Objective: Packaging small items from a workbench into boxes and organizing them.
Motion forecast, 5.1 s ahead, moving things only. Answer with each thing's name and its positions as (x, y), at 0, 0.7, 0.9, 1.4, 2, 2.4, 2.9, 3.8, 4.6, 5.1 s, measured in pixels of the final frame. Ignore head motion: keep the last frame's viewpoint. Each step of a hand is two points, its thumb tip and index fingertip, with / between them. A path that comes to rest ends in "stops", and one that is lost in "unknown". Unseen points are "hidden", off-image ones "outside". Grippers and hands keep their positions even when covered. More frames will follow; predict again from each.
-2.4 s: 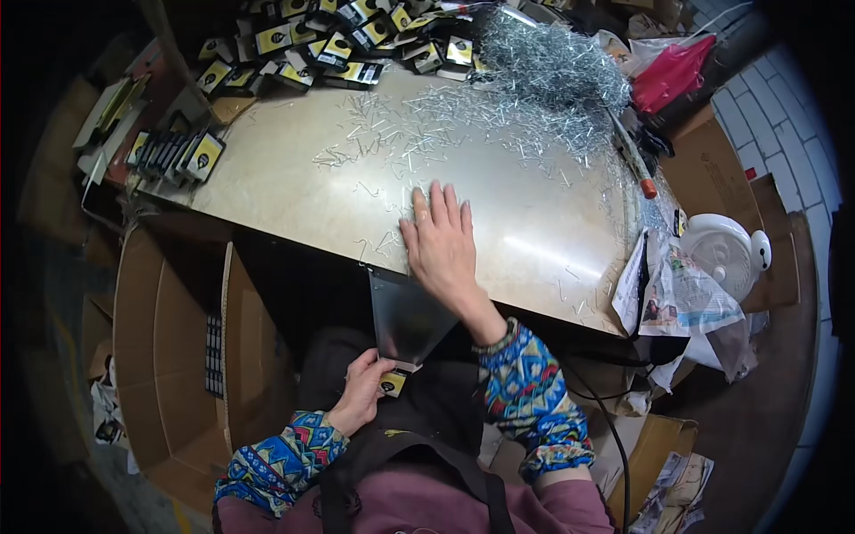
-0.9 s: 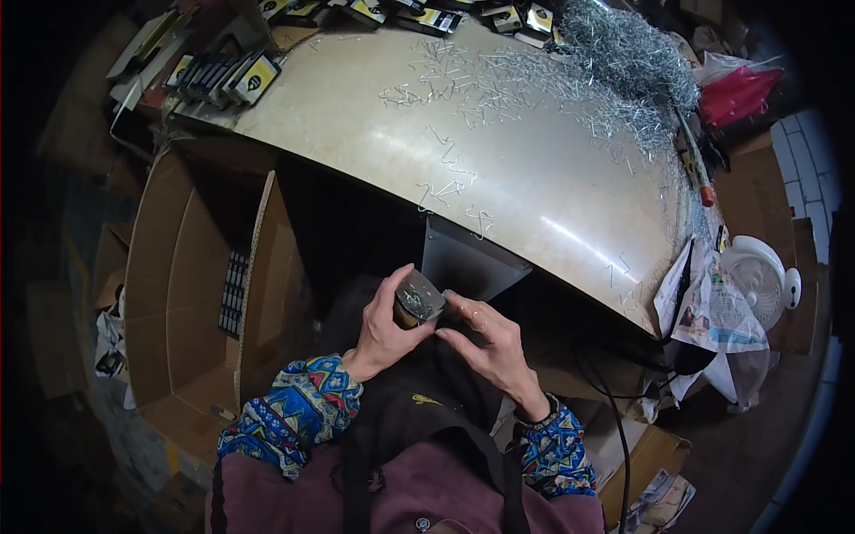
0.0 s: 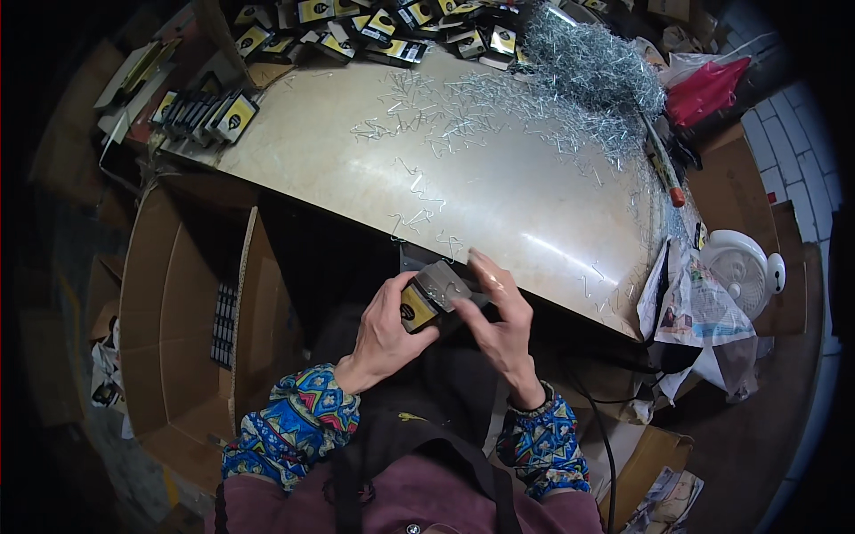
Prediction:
small yellow and black box: (423, 300) (422, 303) (425, 313) (430, 309) (536, 230) (249, 118) (253, 112) stops
small yellow and black box: (335, 47) (335, 47) (335, 47) (335, 47) (335, 47) (335, 47) (317, 69) (355, 314) (407, 363) (402, 357)
small bunch of metal hooks: hidden hidden hidden hidden hidden hidden (541, 151) (503, 177) (424, 311) hidden
left hand: (433, 325)/(414, 274) (435, 322)/(417, 265) (439, 325)/(427, 283) (437, 322)/(423, 283) (456, 276)/(435, 221) (307, 115)/(295, 91) (306, 60)/(313, 68) (342, 294)/(352, 284) (404, 343)/(408, 333) (411, 369)/(399, 327)
right hand: (454, 303)/(469, 260) (447, 314)/(452, 295) (434, 318)/(438, 297) (442, 311)/(444, 293) (556, 247)/(560, 225) (443, 176)/(441, 148) (521, 180)/(526, 154) (502, 187)/(508, 162) (440, 306)/(452, 261) (411, 370)/(400, 344)

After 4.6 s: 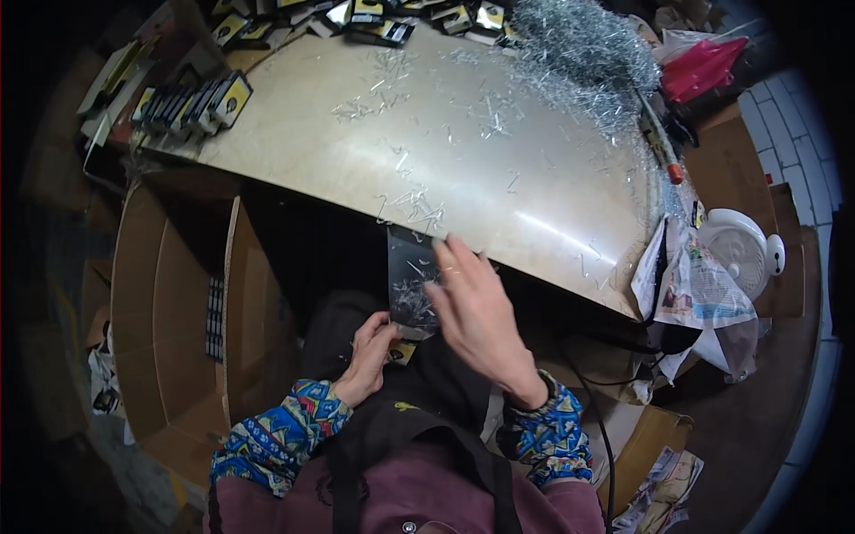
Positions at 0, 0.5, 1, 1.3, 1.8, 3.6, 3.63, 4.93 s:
small yellow and black box: (401, 350) (395, 343) (423, 343) (423, 343) (428, 354) (423, 299) (424, 300) (428, 282)
small bunch of metal hooks: (414, 296) hidden hidden hidden hidden (428, 275) (428, 274) hidden
left hand: (397, 329)/(401, 319) (405, 355)/(391, 313) (379, 339)/(383, 325) (404, 346)/(401, 334) (417, 358)/(409, 337) (439, 307)/(419, 229) (436, 304)/(424, 230) (425, 292)/(417, 215)
right hand: (431, 291)/(442, 243) (405, 356)/(392, 330) (436, 330)/(430, 314) (448, 317)/(451, 316) (425, 336)/(422, 327) (443, 279)/(443, 253) (448, 276)/(448, 250) (451, 261)/(448, 230)

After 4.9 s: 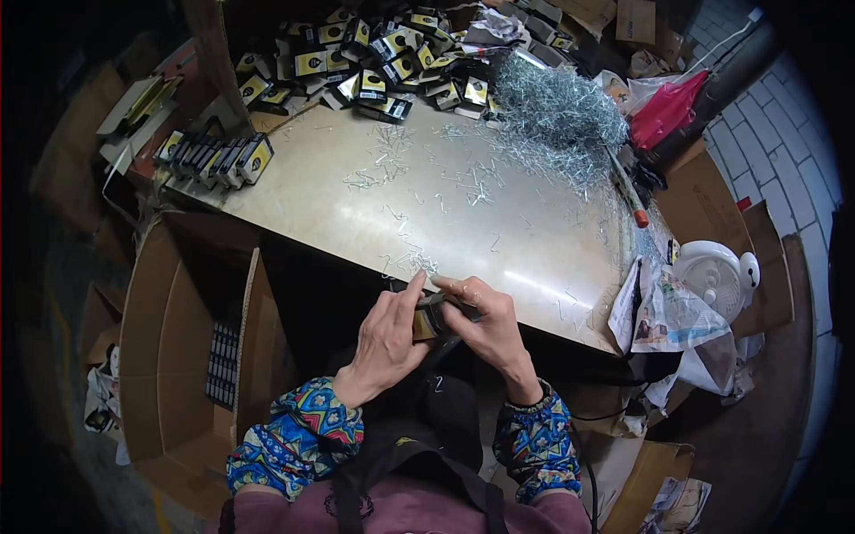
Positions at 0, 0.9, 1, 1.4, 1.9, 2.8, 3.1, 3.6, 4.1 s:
small yellow and black box: (426, 320) (421, 311) (423, 311) (421, 309) (424, 316) (419, 317) (419, 318) (502, 272) (273, 169)
small bunch of metal hooks: hidden hidden hidden hidden hidden hidden hidden (385, 149) (410, 142)
left hand: (421, 337)/(415, 271) (429, 338)/(412, 283) (430, 338)/(415, 283) (428, 337)/(414, 281) (427, 339)/(418, 286) (431, 328)/(411, 289) (427, 328)/(410, 296) (452, 289)/(436, 249) (345, 164)/(344, 137)
right hand: (444, 309)/(440, 283) (433, 319)/(432, 282) (437, 308)/(438, 274) (444, 317)/(444, 298) (444, 300)/(444, 294) (429, 326)/(430, 306) (428, 322)/(431, 304) (519, 283)/(522, 264) (405, 190)/(406, 167)

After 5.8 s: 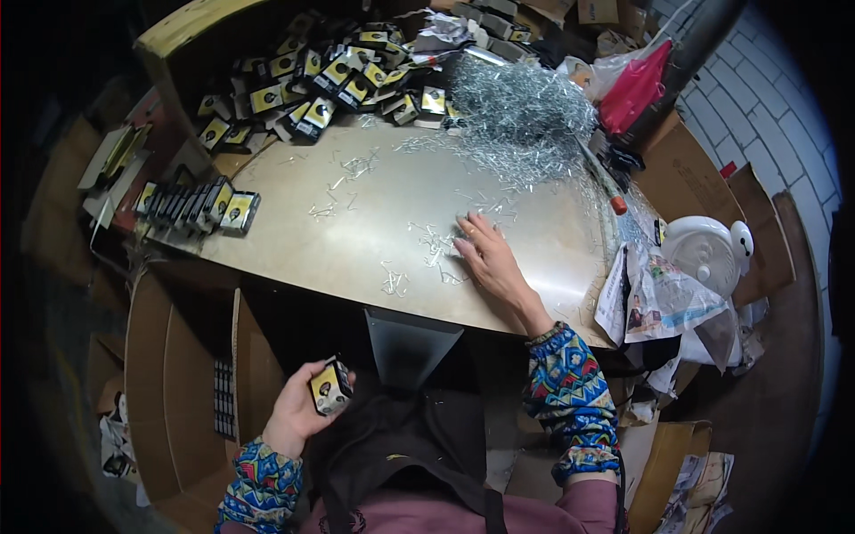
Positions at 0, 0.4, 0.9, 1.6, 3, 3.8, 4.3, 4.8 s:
small yellow and black box: (329, 388) (374, 401) (395, 413) (381, 403) (379, 362) (403, 344) (392, 357) (391, 351)
small bunch of metal hooks: (440, 248) (409, 263) (380, 354) (378, 396) (372, 349) hidden hidden hidden
left hand: (318, 362)/(336, 367) (373, 397)/(378, 386) (402, 397)/(405, 391) (388, 413)/(375, 380) (407, 369)/(372, 323) (414, 375)/(393, 322) (417, 365)/(389, 320) (406, 362)/(385, 331)
right hand: (457, 242)/(466, 215) (394, 265)/(396, 234) (396, 344)/(396, 309) (400, 419)/(384, 400) (403, 362)/(400, 338) (430, 327)/(428, 315) (406, 357)/(406, 336) (410, 351)/(408, 337)

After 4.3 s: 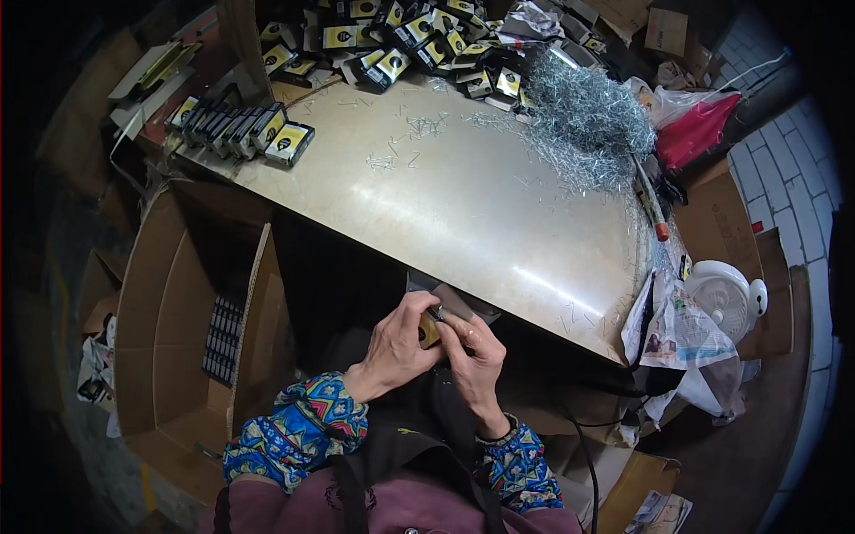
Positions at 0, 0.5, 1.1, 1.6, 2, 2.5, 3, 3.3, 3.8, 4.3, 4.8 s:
small yellow and black box: (289, 143) (289, 143) (289, 143) (272, 123) (278, 123) (285, 122) (292, 122) stops
small yellow and black box: (430, 327) (429, 320) (378, 290) (311, 140) (307, 144) (302, 149) (296, 155) stops
small yellow and black box: (362, 67) (362, 67) (362, 67) (362, 67) (366, 67) (380, 60) (440, 184) (472, 196) (459, 197) (379, 277) (400, 379)
small bunch of metal hooks: hidden hidden hidden hidden hidden (558, 207) (551, 230) (541, 231) (510, 230) (495, 226) (451, 250)
left hand: (444, 340)/(430, 289) (433, 335)/(421, 299) (392, 306)/(375, 264) (274, 134)/(264, 117) (373, 95)/(370, 88) (380, 77)/(376, 45) (439, 215)/(427, 157) (447, 223)/(444, 140) (435, 224)/(444, 176) (370, 247)/(382, 253) (400, 371)/(403, 360)
right hand: (437, 330)/(443, 308) (442, 325)/(443, 309) (402, 272)/(398, 255) (311, 176)/(335, 113) (432, 144)/(439, 128) (572, 207)/(581, 200) (582, 237)/(592, 224) (566, 222)/(582, 211) (565, 260)/(577, 244) (511, 204)/(521, 188) (428, 262)/(446, 232)

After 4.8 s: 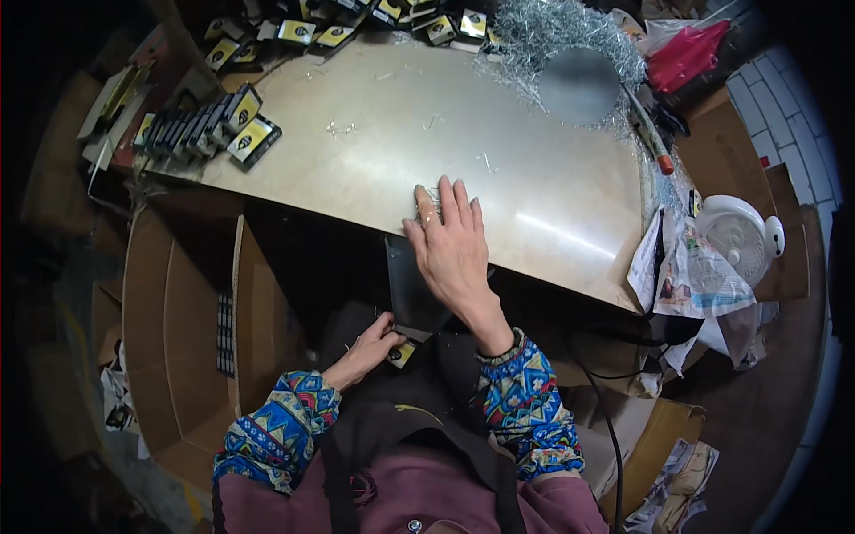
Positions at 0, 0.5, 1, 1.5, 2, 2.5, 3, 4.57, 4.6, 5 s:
small yellow and black box: (402, 350) (405, 340) (387, 354) (413, 303) (428, 287) (423, 291) (420, 286) hidden hidden hidden
metal rod tool with orange end: (649, 133) (649, 133) (649, 133) (649, 133) (649, 133) (649, 133) (649, 133) (658, 125) (655, 120) (651, 157)
large tangled pile of metal hooks: (566, 47) (566, 47) (566, 47) (566, 47) (566, 47) (566, 47) (566, 47) (566, 47) (570, 51) (548, 55)
small bunch of metal hooks: (434, 207) (417, 328) (386, 354) (425, 295) hidden hidden hidden hidden hidden hidden
left hand: (402, 340)/(406, 328) (416, 346)/(408, 325) (399, 364)/(388, 325) (423, 325)/(397, 269) (436, 308)/(413, 255) (442, 307)/(421, 261) (430, 297)/(412, 264) outside outside outside
right hand: (410, 224)/(424, 188) (444, 295)/(429, 272) (430, 348)/(412, 325) (447, 297)/(447, 283) (439, 304)/(445, 280) (440, 301)/(443, 280) (433, 293)/(435, 281) (665, 132)/(664, 131) (660, 131)/(659, 129) (664, 179)/(659, 167)

